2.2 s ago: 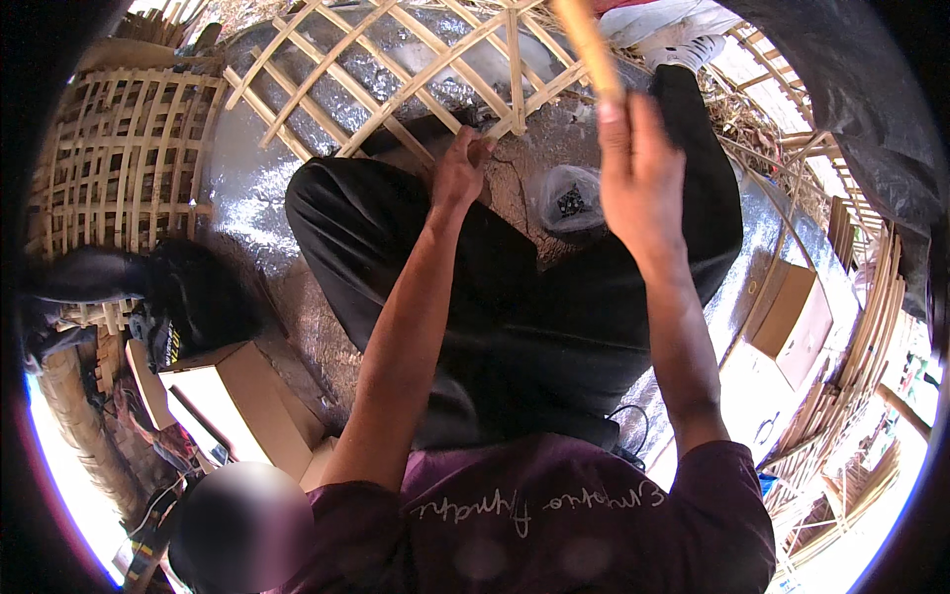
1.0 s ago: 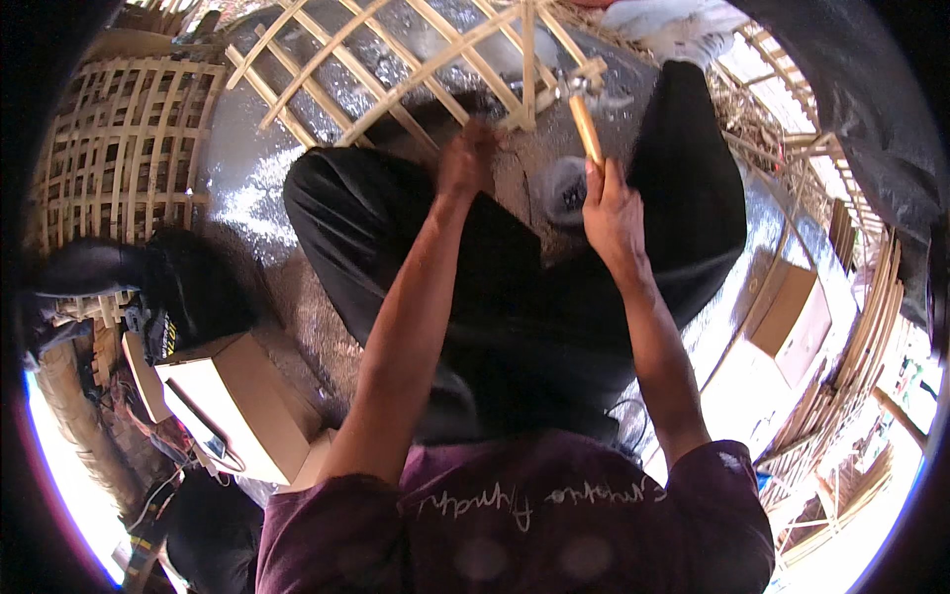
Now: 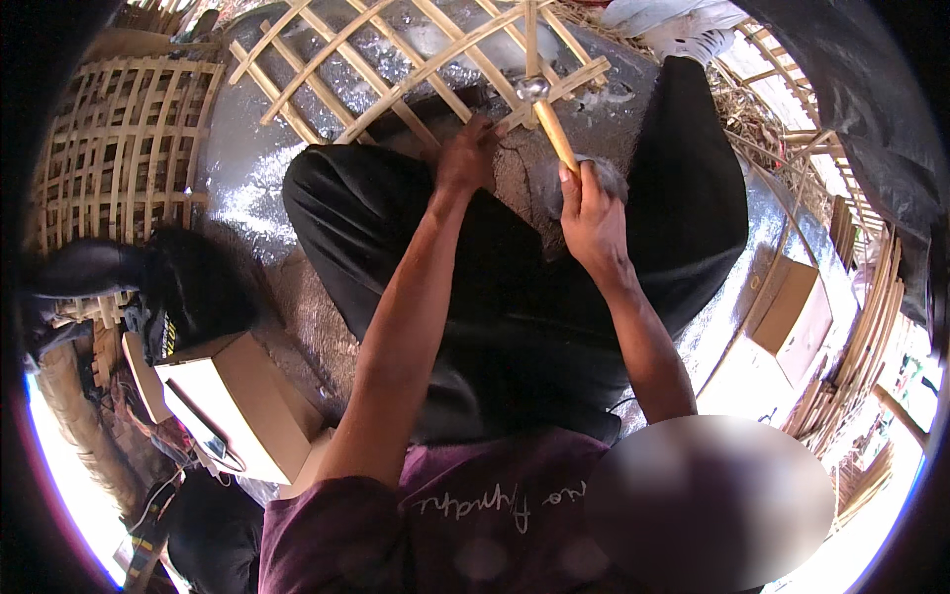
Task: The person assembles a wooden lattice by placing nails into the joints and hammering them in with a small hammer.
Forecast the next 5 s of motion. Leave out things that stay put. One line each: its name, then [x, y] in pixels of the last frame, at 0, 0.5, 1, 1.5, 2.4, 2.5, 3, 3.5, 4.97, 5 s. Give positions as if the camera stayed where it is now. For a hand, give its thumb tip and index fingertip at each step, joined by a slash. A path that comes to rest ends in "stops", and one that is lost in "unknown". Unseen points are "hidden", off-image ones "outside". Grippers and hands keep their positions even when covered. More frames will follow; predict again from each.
small hammer with wooden handle: [560, 143] [623, 143] [589, 136] [573, 97] [571, 93] [574, 72] [578, 96] [583, 51] [571, 117] [576, 123]
bamboo slat lattice panel: [419, 42] [419, 20] [412, 19] [413, 19] [409, 33] [400, 37] [406, 37] stops
left hand: [495, 135]/[488, 130] [499, 102]/[489, 99] [501, 92]/[484, 72] [498, 101]/[484, 80] [484, 4]/outside [481, 3]/outside stops
right hand: [563, 175]/[574, 176] [619, 164]/[608, 178] [589, 168]/[593, 169] [580, 128]/[588, 135] [580, 118]/[590, 120] [585, 102]/[596, 106] [583, 131]/[594, 135] [592, 86]/[603, 95] [578, 123]/[586, 128] [580, 134]/[588, 139]

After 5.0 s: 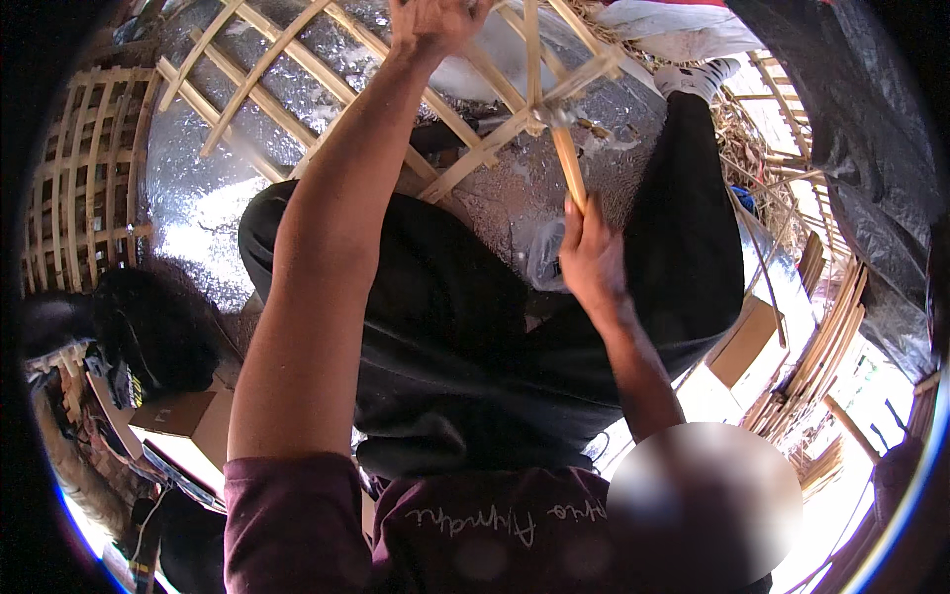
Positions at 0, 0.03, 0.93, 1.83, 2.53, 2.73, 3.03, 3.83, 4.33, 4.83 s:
small hammer with wooden handle: [573, 175] [576, 181] [649, 195] [668, 216] [711, 211] [726, 189] [707, 194] [695, 189] [666, 201] [636, 197]
bamboo slat lattice panel: [383, 45] [383, 43] [382, 45] [391, 18] outside hidden hidden outside hidden hidden
right hand: [581, 187]/[587, 189] [580, 198]/[586, 199] [618, 205]/[623, 194] [663, 232]/[635, 236] [709, 209]/[711, 213] [730, 172]/[728, 183] [703, 180]/[695, 191] [692, 187]/[682, 189] [627, 206]/[631, 204] [586, 223]/[599, 209]

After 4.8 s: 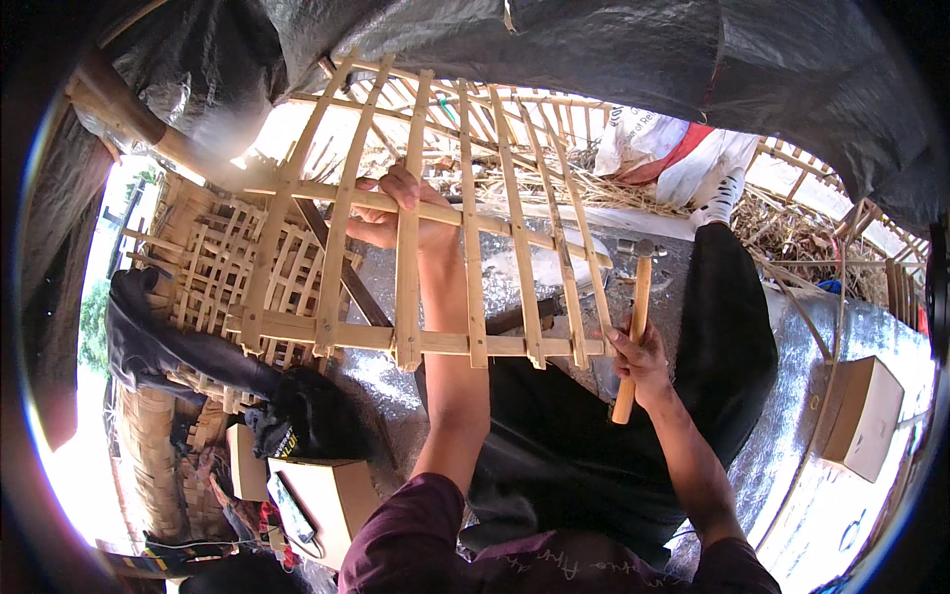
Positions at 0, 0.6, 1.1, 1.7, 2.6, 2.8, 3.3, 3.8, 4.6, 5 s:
small hammer with wooden handle: [640, 309] [671, 277] [665, 241] [678, 248] [592, 342] [596, 334] [600, 329] [599, 322] [597, 328] [607, 311]
bamboo slat lattice panel: [430, 200] [465, 197] [506, 244] [520, 259] [498, 242] [500, 242] [502, 242] stops
left hand: [362, 202]/[381, 177] [367, 211]/[405, 183] [402, 302]/[441, 266] [473, 318]/[472, 294] [508, 322]/[491, 290] [507, 321]/[491, 287] [505, 319]/[496, 295] [502, 315]/[505, 297] [502, 314]/[500, 300] [501, 323]/[495, 301]
right hand: [607, 333]/[625, 328] [647, 301]/[662, 288] [646, 260]/[658, 253] [663, 257]/[673, 258] [614, 352]/[614, 337] [616, 346]/[613, 330] [622, 346]/[620, 332] [605, 342]/[614, 331] [607, 345]/[617, 331] [611, 330]/[625, 319]

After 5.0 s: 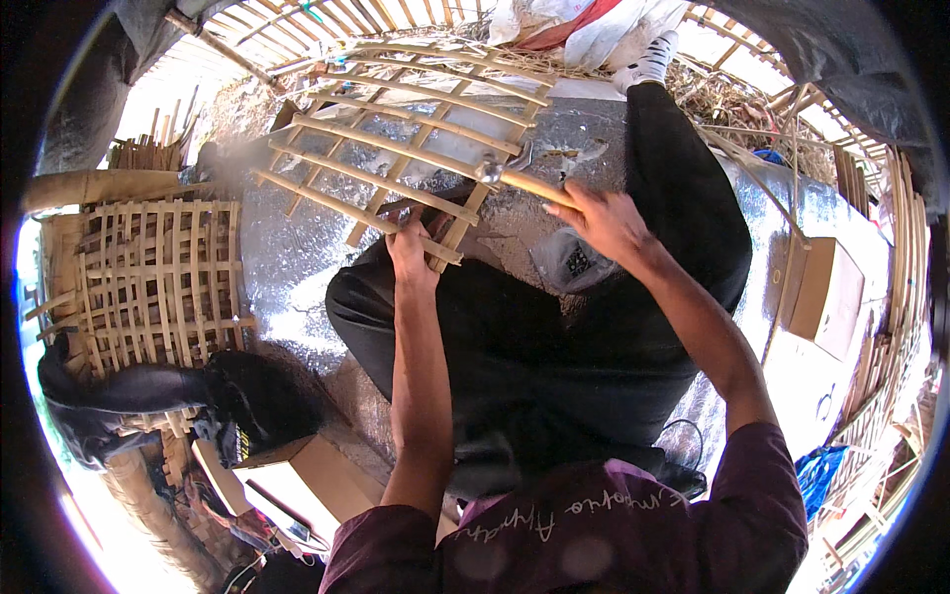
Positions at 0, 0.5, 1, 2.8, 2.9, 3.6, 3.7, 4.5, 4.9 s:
small hammer with wooden handle: [546, 190] [546, 176] [533, 190] [549, 166] [548, 161] [555, 169] [562, 157] [542, 191] [545, 189]
left hand: [421, 224]/[409, 200] [423, 225]/[420, 197] [427, 213]/[419, 197] [444, 215]/[445, 207] [442, 213]/[445, 205] [441, 216]/[448, 212] [445, 220]/[453, 212] [435, 217]/[444, 217] [443, 217]/[447, 217]
right hand: [555, 212]/[570, 196] [550, 201]/[563, 198] [547, 207]/[561, 202] [560, 193]/[576, 201] [561, 184]/[577, 190] [566, 186]/[580, 196] [569, 184]/[582, 194] [551, 208]/[563, 212] [555, 209]/[562, 210]

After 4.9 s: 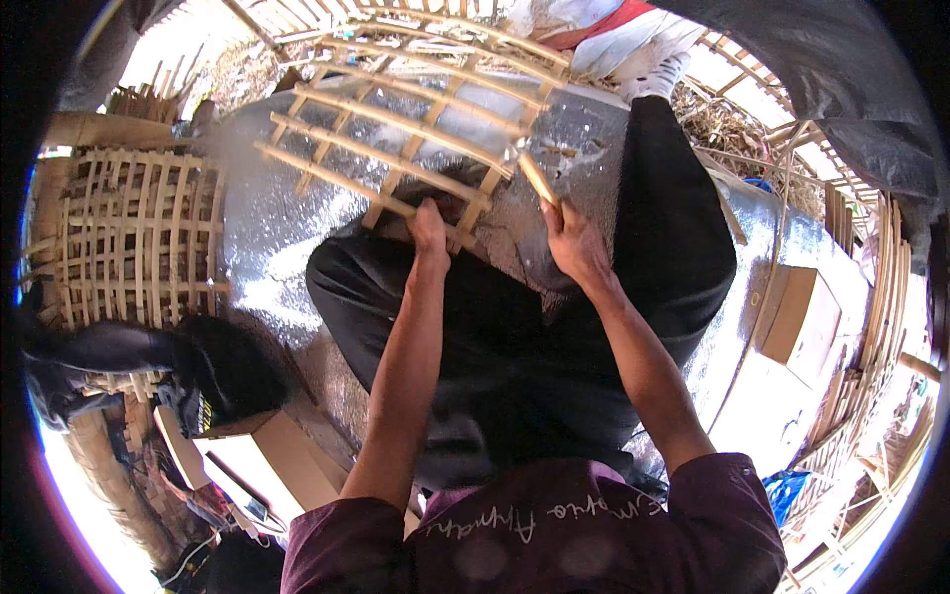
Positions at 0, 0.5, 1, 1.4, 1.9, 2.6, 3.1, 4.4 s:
small hammer with wooden handle: [542, 184] [584, 174] [601, 174] [605, 174] [597, 176] [508, 207] [490, 217] [516, 175]
bamboo slat lattice panel: [419, 113] [416, 102] [412, 50] [449, 76] [461, 109] [463, 109] [452, 108] [464, 99]
left hand: [434, 201]/[438, 201] [432, 200]/[418, 174] [396, 195]/[378, 145] [423, 206]/[410, 162] [448, 224]/[436, 190] [479, 216]/[460, 201] [471, 216]/[443, 205] [485, 216]/[456, 206]
right hand: [549, 205]/[555, 208] [581, 188]/[569, 197] [594, 184]/[582, 201] [597, 184]/[586, 197] [584, 188]/[578, 200] [510, 220]/[504, 226] [492, 223]/[497, 238] [505, 198]/[511, 206]

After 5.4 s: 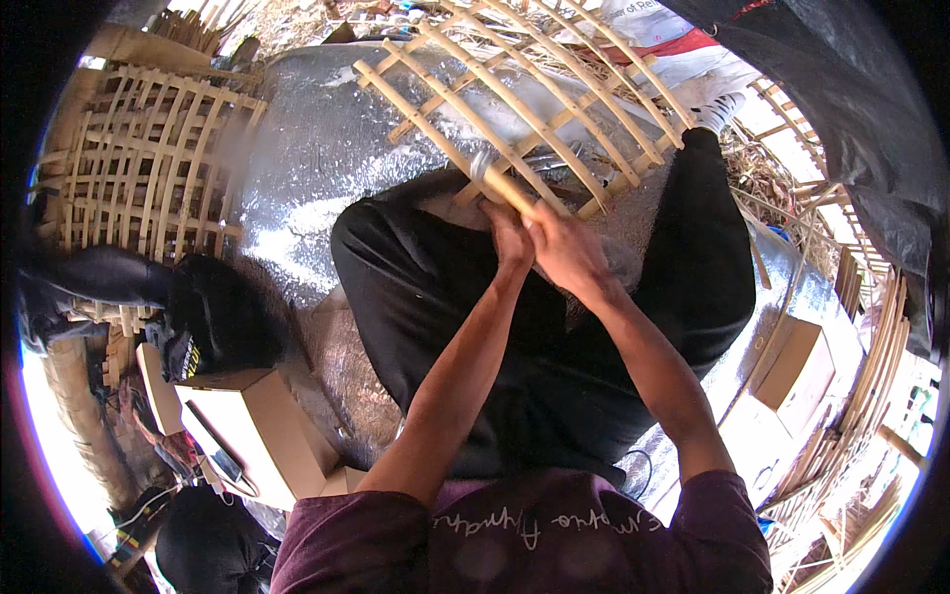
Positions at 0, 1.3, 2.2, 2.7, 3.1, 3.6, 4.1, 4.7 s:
small hammer with wooden handle: [521, 202] [634, 203] [654, 177] [648, 180] [658, 175] [669, 173] [603, 202] [608, 185]
bamboo slat lattice panel: [522, 101] [553, 109] [572, 89] [554, 94] [551, 89] [544, 91] stops
left hand: [507, 200]/[501, 193] [566, 190]/[556, 198] [590, 197]/[589, 211] [445, 111]/[441, 100] [451, 121]/[435, 125] [468, 121]/[441, 113] [484, 136]/[450, 115] [496, 143]/[454, 98]
right hand: [531, 222]/[543, 216] [600, 211]/[618, 202] [617, 191]/[636, 174] [618, 193]/[633, 177] [631, 186]/[645, 171] [656, 177]/[670, 171] [608, 227]/[617, 219] [616, 213]/[622, 207]

